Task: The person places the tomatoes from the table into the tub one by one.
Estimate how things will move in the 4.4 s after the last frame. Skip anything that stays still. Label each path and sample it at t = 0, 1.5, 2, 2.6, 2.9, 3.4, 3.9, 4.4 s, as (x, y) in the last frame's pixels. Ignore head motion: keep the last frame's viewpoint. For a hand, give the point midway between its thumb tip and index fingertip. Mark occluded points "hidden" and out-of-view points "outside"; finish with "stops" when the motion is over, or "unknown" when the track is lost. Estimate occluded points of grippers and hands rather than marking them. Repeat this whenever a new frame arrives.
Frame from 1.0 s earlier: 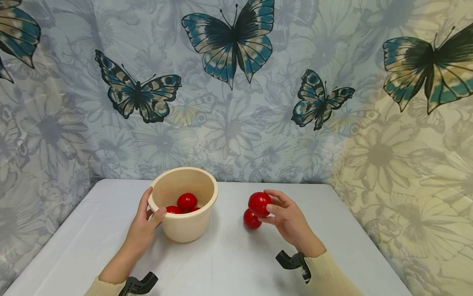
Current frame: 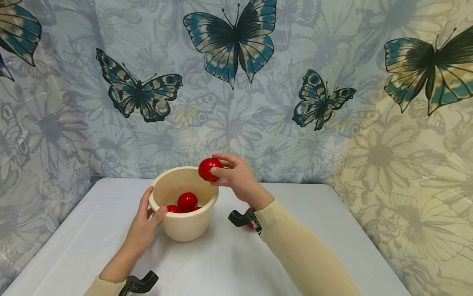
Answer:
red tomato: (211, 169) (187, 203) stops
right hand: (217, 163) (225, 172) (256, 179) (285, 205) (286, 215) (275, 218) (268, 217) (266, 217)

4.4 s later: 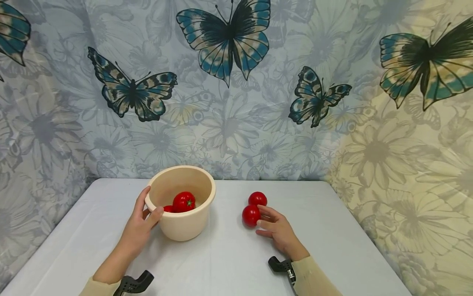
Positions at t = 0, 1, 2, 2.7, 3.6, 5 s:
red tomato: (251, 215) (250, 217) (256, 211) (259, 189) (201, 162) (197, 197)
right hand: (263, 214) (257, 215) (265, 207) (270, 182) (207, 155) (194, 168)

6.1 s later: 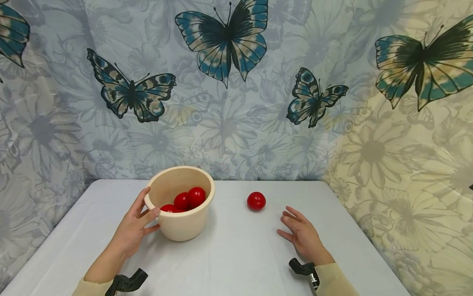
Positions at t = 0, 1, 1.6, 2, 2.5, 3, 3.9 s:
red tomato: (256, 201) (256, 201) (256, 200) (256, 201) (260, 201) (253, 183) (195, 167)
right hand: (292, 213) (273, 200) (262, 198) (263, 198) (271, 196) (263, 178) (201, 161)

